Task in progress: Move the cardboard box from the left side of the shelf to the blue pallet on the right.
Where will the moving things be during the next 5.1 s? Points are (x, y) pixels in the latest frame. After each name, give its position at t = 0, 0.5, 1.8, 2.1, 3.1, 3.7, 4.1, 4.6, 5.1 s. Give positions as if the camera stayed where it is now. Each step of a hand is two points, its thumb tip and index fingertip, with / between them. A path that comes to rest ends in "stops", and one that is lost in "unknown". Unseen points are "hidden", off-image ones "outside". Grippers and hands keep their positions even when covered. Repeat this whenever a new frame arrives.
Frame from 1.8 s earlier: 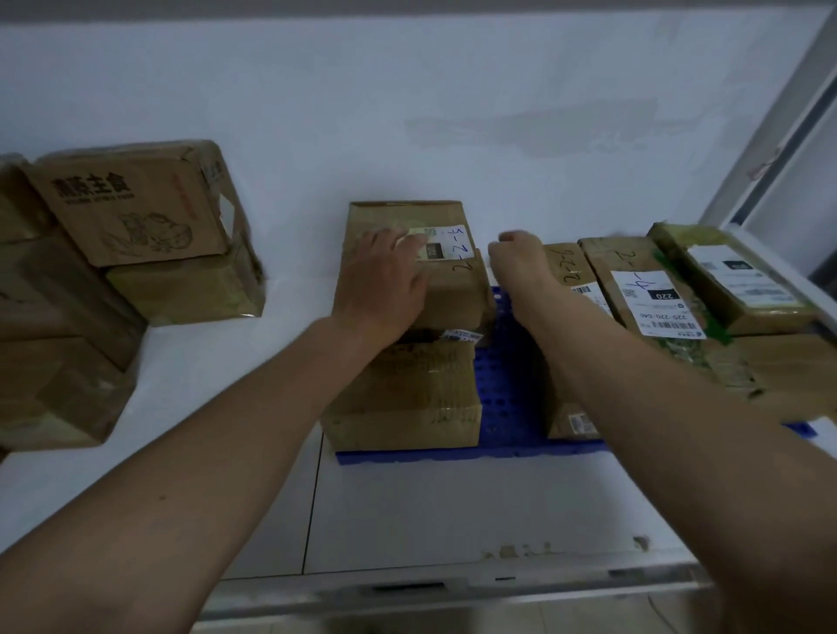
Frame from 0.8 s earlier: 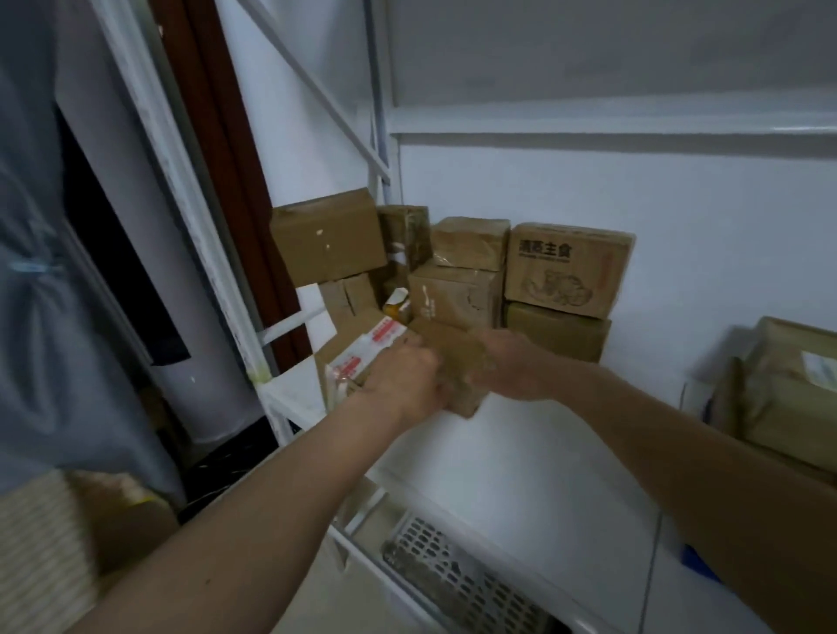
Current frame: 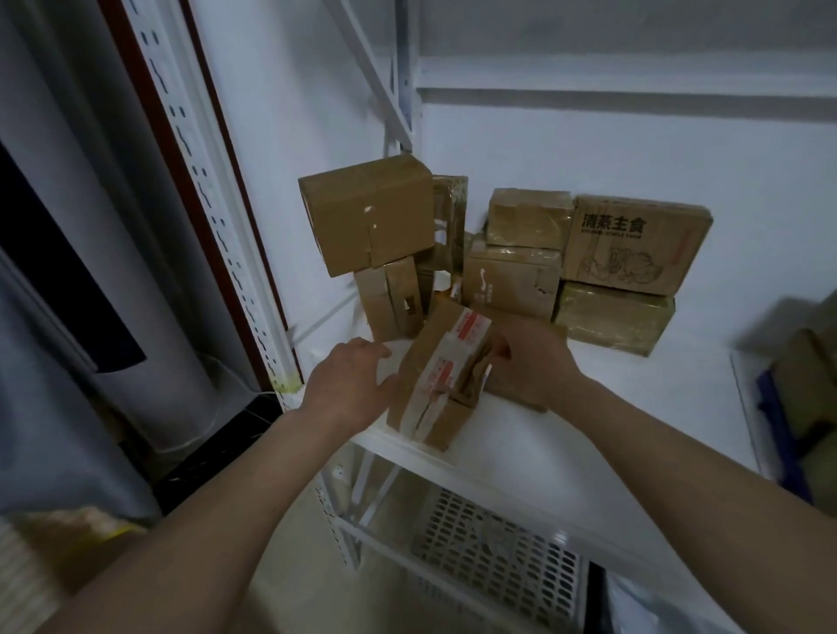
small cardboard box with orange tape: (441, 288) (441, 288) (438, 281) (440, 271) (539, 215) (701, 319) outside outside outside
left hand: (400, 367)/(391, 343) (382, 311)/(397, 311) (458, 303)/(430, 289) (455, 289)/(429, 275) (534, 186)/(508, 194) (671, 356)/(659, 241) outside outside outside
right hand: (503, 352)/(496, 359) (515, 313)/(507, 318) (453, 291)/(442, 293) (455, 283)/(440, 281) (528, 287)/(585, 209) (708, 389)/(763, 294) outside outside outside

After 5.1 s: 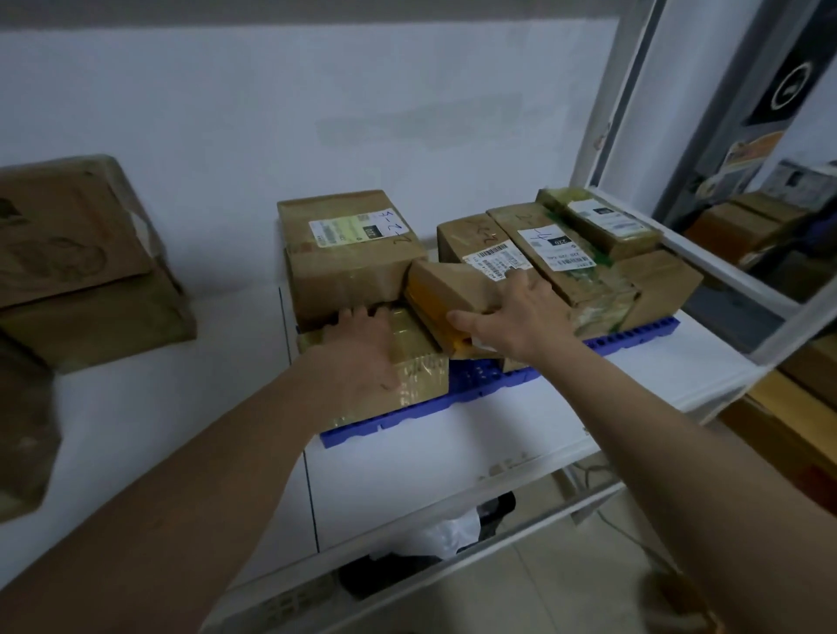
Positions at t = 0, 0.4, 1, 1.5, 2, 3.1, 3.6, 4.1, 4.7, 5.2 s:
small cardboard box with orange tape: (451, 303) (452, 320) (451, 336) (446, 332) (457, 325) (475, 342) stops
yellowish tape-wrapped box with handwriting: (392, 366) (369, 373) (367, 360) (365, 361) (373, 357) stops
left hand: (398, 384)/(388, 317) (377, 394)/(363, 319) (411, 349)/(395, 305) (302, 335)/(326, 354) (318, 335)/(338, 357) (225, 446)/(163, 401) outside outside outside outside
right hand: (447, 317)/(503, 284) (442, 339)/(495, 306) (474, 356)/(473, 330) (465, 357)/(451, 325) (471, 356)/(456, 327) (279, 440)/(251, 386) outside outside outside outside

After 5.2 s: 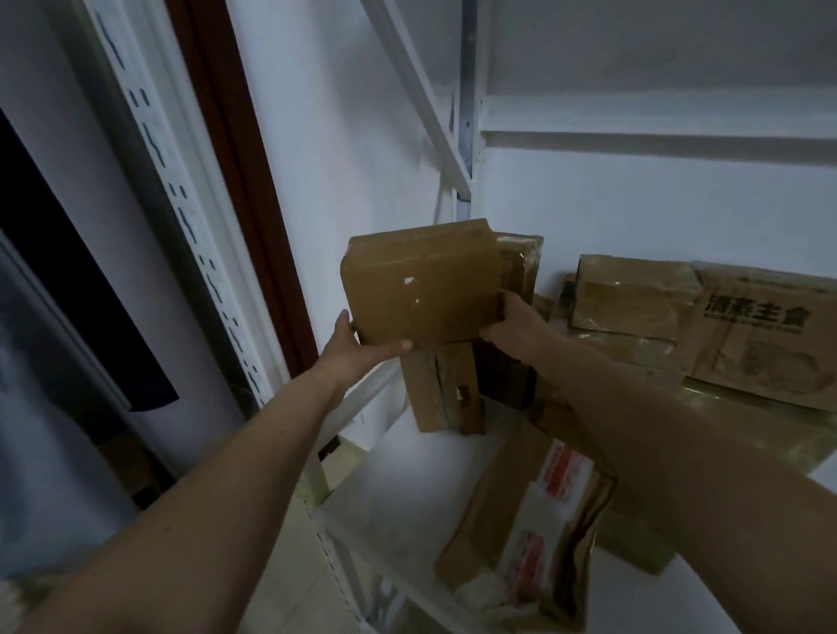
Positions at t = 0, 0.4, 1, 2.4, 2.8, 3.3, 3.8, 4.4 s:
plain brown box with white scuffs: (422, 284) (424, 270) (503, 278) hidden hidden hidden hidden hidden
left hand: (412, 343)/(357, 306) (419, 339)/(369, 296) (467, 357)/(411, 285) unknown
right hand: (479, 331)/(493, 289) (477, 322)/(495, 276) (573, 345)/(601, 296) unknown

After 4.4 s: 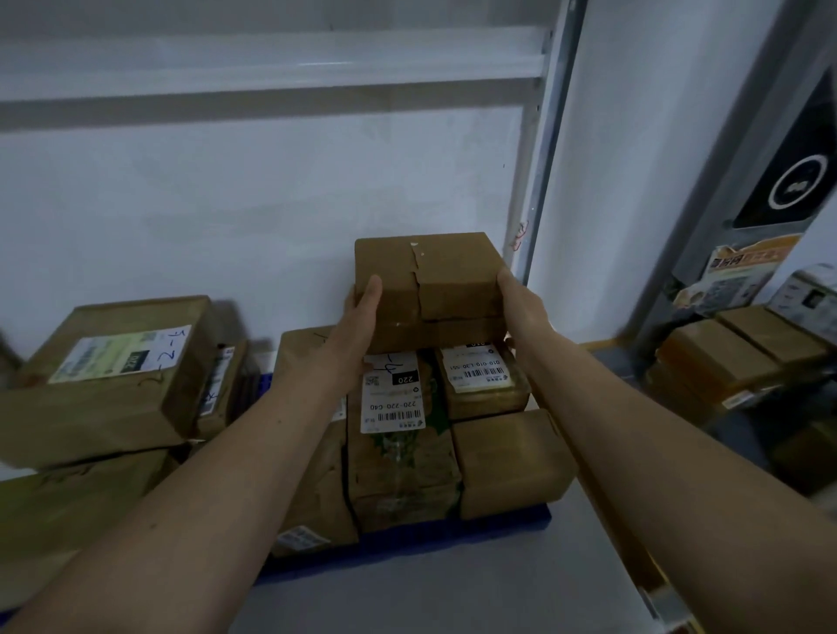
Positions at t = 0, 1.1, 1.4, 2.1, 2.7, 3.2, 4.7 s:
plain brown box with white scuffs: (430, 289) (425, 288) (397, 271) (355, 310) (352, 308) (367, 295) (367, 295)
left hand: (380, 271)/(367, 283) (361, 272)/(365, 299) (327, 260)/(323, 276) (280, 301)/(281, 316) (277, 293)/(283, 316) (169, 381)/(135, 343) outside
right hand: (501, 266)/(491, 287) (487, 264)/(494, 280) (463, 248)/(467, 263) (421, 284)/(422, 304) (410, 282)/(427, 292) (211, 367)/(177, 306) outside

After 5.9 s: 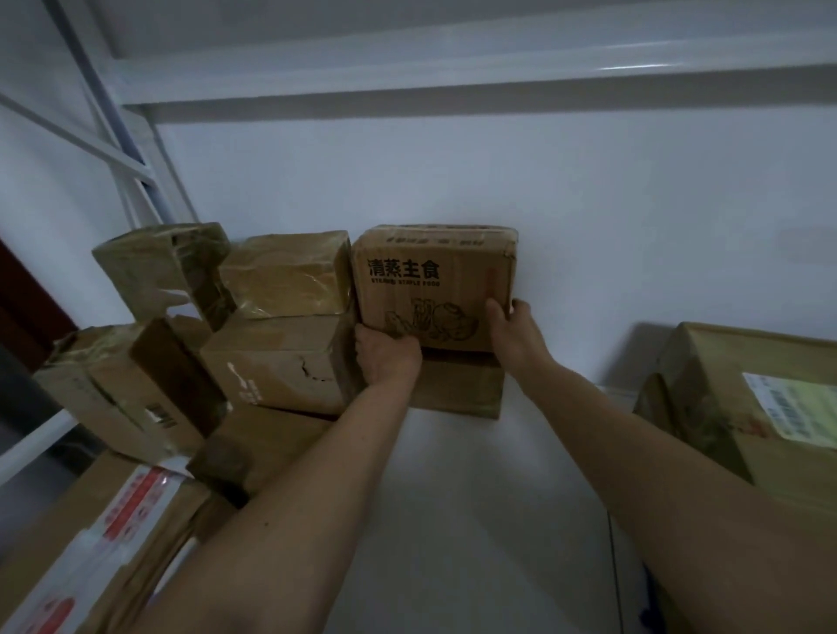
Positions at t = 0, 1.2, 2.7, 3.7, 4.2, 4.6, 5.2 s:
cardboard box printed with Chinese characters: (435, 288) (560, 276) outside outside outside outside outside
left hand: (401, 340)/(355, 326) (441, 266)/(439, 260) outside outside outside outside outside
right hand: (492, 297)/(503, 300) (732, 283)/(756, 223) unknown

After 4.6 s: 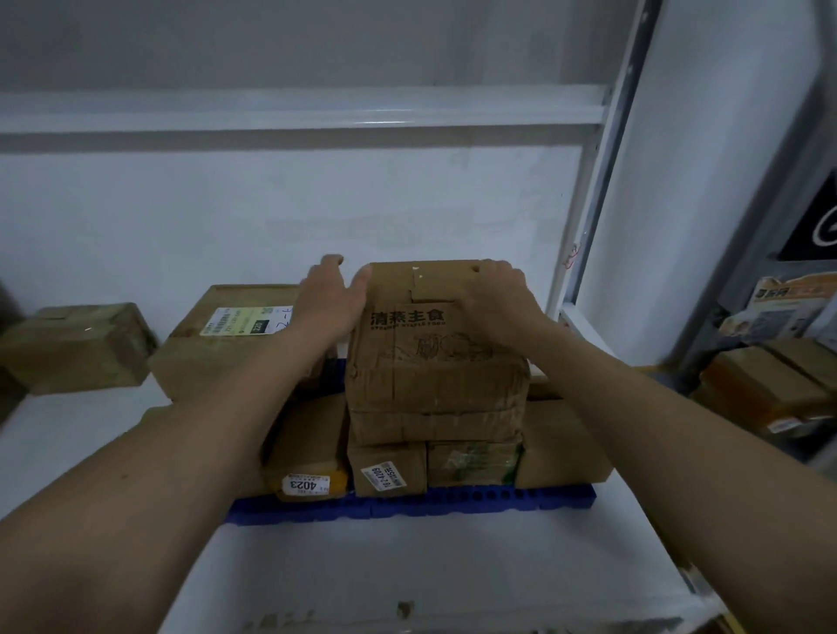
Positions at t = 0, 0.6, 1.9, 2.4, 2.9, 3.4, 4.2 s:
left hand: (366, 263)/(341, 256) (153, 405)/(129, 376) outside outside outside outside outside
right hand: (466, 287)/(470, 292) (183, 385)/(177, 332) outside outside outside outside outside

